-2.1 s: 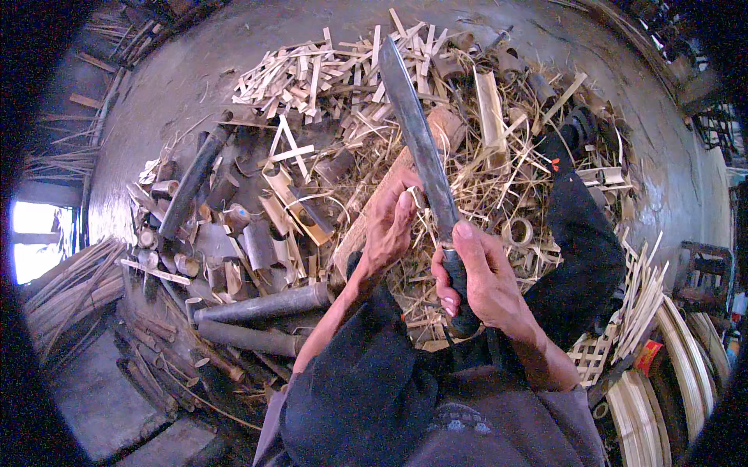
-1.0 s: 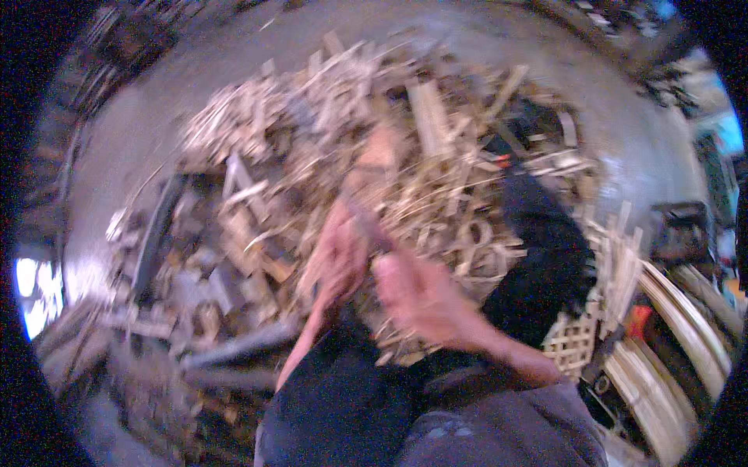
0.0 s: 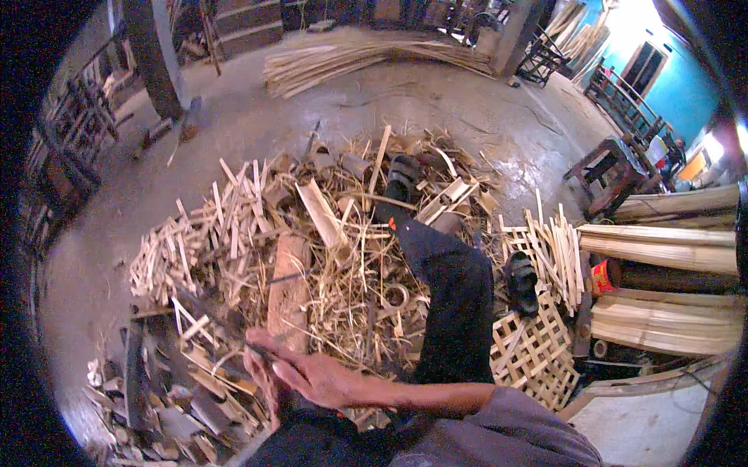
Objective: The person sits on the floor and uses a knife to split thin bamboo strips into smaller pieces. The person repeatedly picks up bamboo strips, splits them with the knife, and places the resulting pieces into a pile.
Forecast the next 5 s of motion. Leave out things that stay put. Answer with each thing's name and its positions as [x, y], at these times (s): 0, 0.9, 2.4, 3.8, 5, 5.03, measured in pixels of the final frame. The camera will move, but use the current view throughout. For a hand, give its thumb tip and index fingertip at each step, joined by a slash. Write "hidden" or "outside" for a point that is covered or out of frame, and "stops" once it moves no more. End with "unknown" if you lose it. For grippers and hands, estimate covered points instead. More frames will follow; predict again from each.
large knife with black handle: [222, 327] [223, 361] [251, 366] [258, 292] [258, 314] [256, 314]
flat bamboo strip: [259, 357] [235, 352] [228, 359] [249, 328] [278, 323] [279, 322]
left hand: [255, 347]/[265, 340] [182, 368]/[190, 370] [169, 377]/[187, 381] [229, 328]/[256, 328] [271, 323]/[287, 321] [270, 323]/[287, 321]
right hand: [270, 371]/[250, 327] [257, 385]/[253, 354] [277, 376]/[286, 375] [298, 343]/[282, 305] [292, 344]/[287, 335] [292, 346]/[286, 332]

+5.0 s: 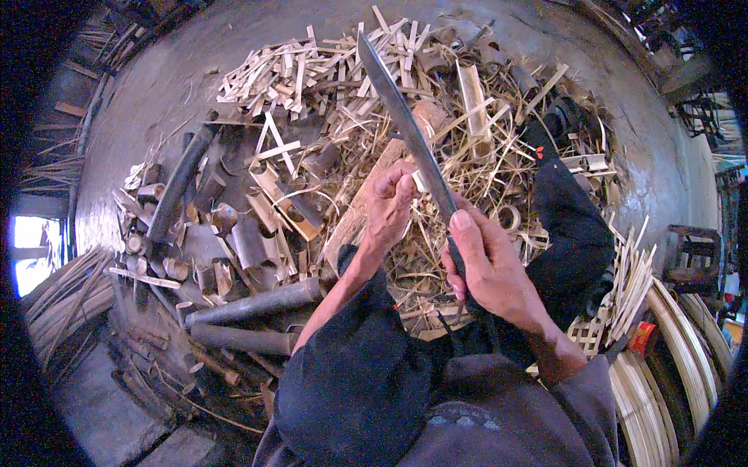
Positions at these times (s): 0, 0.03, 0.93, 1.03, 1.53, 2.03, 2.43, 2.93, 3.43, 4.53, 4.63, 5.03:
large knife with black handle: [422, 160] [420, 158] [391, 151] [411, 139] [385, 154] [406, 153] [394, 177] [532, 189] [424, 183] [433, 137] [441, 139] [432, 149]
flat bamboo strip: [417, 183] [419, 182] [396, 178] [404, 171] [400, 179] [398, 172] [406, 185] [344, 143] [386, 143] [424, 136] [430, 139] [434, 135]
left hand: [413, 179]/[425, 186] [412, 178]/[424, 186] [390, 170]/[404, 149] [362, 162]/[388, 147] [280, 182]/[288, 159] [423, 130]/[412, 111] [406, 157]/[392, 164] [331, 91]/[339, 106] [388, 86]/[373, 81] [464, 93]/[440, 89] [473, 94]/[449, 91] [464, 93]/[454, 87]
right hand: [456, 215]/[436, 201] [455, 216]/[437, 196] [441, 211]/[432, 178] [448, 201]/[441, 165] [433, 202]/[430, 198] [426, 189]/[416, 167] [414, 210]/[398, 180] [557, 228]/[544, 207] [456, 245]/[449, 225] [435, 168]/[430, 158] [442, 167]/[439, 160] [434, 176]/[436, 171]

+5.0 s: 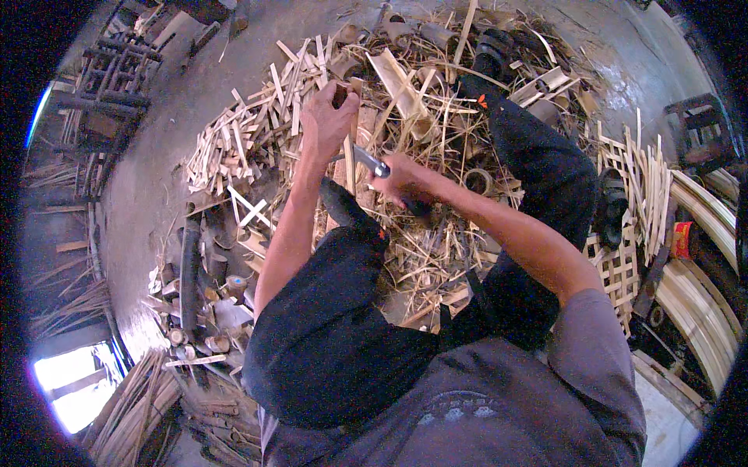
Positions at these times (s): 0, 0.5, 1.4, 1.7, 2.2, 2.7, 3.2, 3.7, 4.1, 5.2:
large knife with black handle: [363, 158] [334, 141] [388, 124] [346, 184] [352, 203] [351, 214] [367, 215] [351, 226] [366, 209] [359, 242]
flat bamboo strip: [349, 149] [335, 153] [312, 176] [309, 156] [298, 166] [297, 163] [337, 163] [298, 184] [284, 247] [248, 298]
thin split bamboo strip: hidden hidden [391, 137] [332, 141] [331, 140] [327, 141] [335, 129] [292, 175] [349, 134] [373, 141]
left hand: [354, 96]/[346, 94] [316, 125]/[316, 120] [289, 155]/[293, 154] [299, 119]/[307, 118] [271, 129]/[281, 129] [277, 118]/[285, 116] [347, 107]/[343, 126] [283, 163]/[288, 151] [249, 237]/[260, 230] [223, 292]/[237, 274]
right hand: [376, 183]/[379, 176] [340, 169]/[336, 152] [387, 148]/[389, 146] [353, 210]/[351, 186] [366, 222]/[374, 217] [376, 240]/[382, 238] [385, 236]/[385, 222] [381, 253]/[385, 241] [382, 234]/[393, 234] [381, 225]/[389, 222]

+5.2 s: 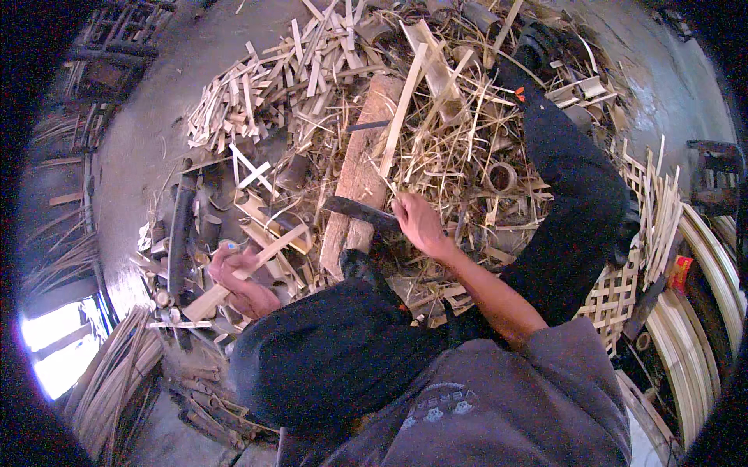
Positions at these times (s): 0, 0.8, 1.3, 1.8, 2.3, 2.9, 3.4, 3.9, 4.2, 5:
large knife with black handle: [372, 216] [368, 220] [378, 225] [387, 225] [402, 230] [422, 236] [410, 227] [392, 220] [398, 224] [403, 240]
flat bamboo strip: [247, 270] [290, 219] [286, 214] [300, 200] [342, 187] hidden hidden hidden hidden hidden
thin split bamboo strip: [403, 111] [286, 197] [303, 201] [314, 188] [349, 180] hidden hidden hidden hidden hidden
left hand: [219, 262]/[236, 241] [245, 176]/[265, 168] [250, 191]/[286, 183] [270, 173]/[303, 167] [278, 147]/[330, 129] [412, 205]/[421, 203] [405, 236]/[403, 245] [354, 180]/[352, 180] [401, 111]/[397, 105] [422, 67]/[410, 66]
right hand: [398, 202]/[406, 200] [405, 230]/[397, 214] [390, 221]/[396, 219] [404, 206]/[412, 211] [427, 228]/[435, 216] [689, 250]/[701, 250] [414, 197]/[419, 188] [425, 246]/[432, 225] [425, 244]/[430, 224] [409, 251]/[417, 233]

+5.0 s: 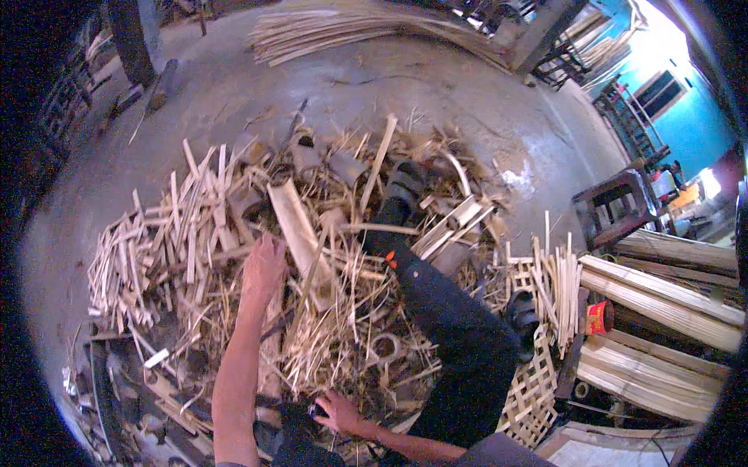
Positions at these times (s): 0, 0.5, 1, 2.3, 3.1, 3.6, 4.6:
large knife with black handle: [306, 409] [301, 412] [371, 315] [199, 411] [279, 427] [415, 406] [308, 367]
half-split bamboo tube: [303, 243] [280, 204] [73, 304] [194, 438] [186, 453] [192, 440] [219, 428]
left hand: [283, 247]/[273, 245] [269, 223]/[263, 218] [90, 300]/[83, 289] [153, 457]/[144, 425] [129, 431]/[132, 398] [147, 405]/[141, 373] [167, 381]/[176, 357]
right hand: [315, 418]/[318, 399] [311, 419]/[317, 407] [361, 329]/[363, 326] [251, 465]/[232, 425] [322, 455]/[321, 443] [337, 464]/[331, 456] [346, 398]/[354, 383]

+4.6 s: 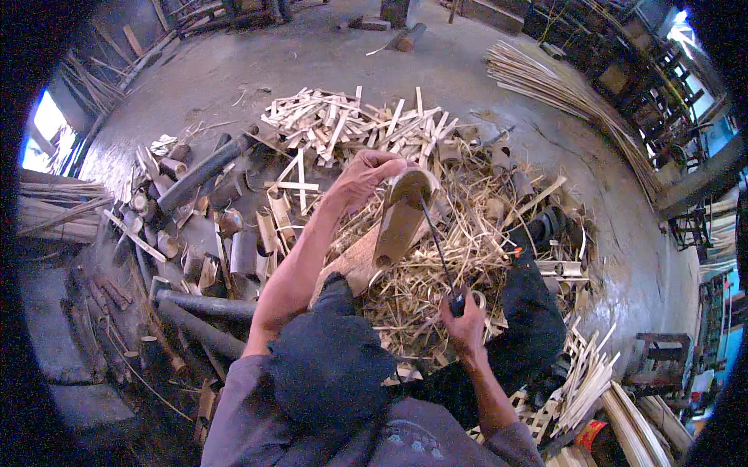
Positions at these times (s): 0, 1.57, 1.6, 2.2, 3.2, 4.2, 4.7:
large knife with black handle: [443, 259] [407, 302] [410, 302] [459, 230] [442, 207] [411, 213] [398, 212]
half-split bamboo tube: [402, 216] [387, 193] [389, 194] [394, 173] [417, 216] [392, 208] [380, 215]
left hand: [405, 167]/[409, 168] [389, 171]/[373, 149] [393, 174]/[379, 151] [398, 185]/[393, 179] [414, 230]/[415, 220] [420, 107]/[423, 87] [358, 110]/[369, 87]
right hand: [447, 297]/[457, 294] [414, 350]/[416, 349] [417, 348]/[420, 347] [459, 281]/[456, 268] [451, 254]/[446, 242] [430, 254]/[434, 256] [428, 242]/[435, 249]

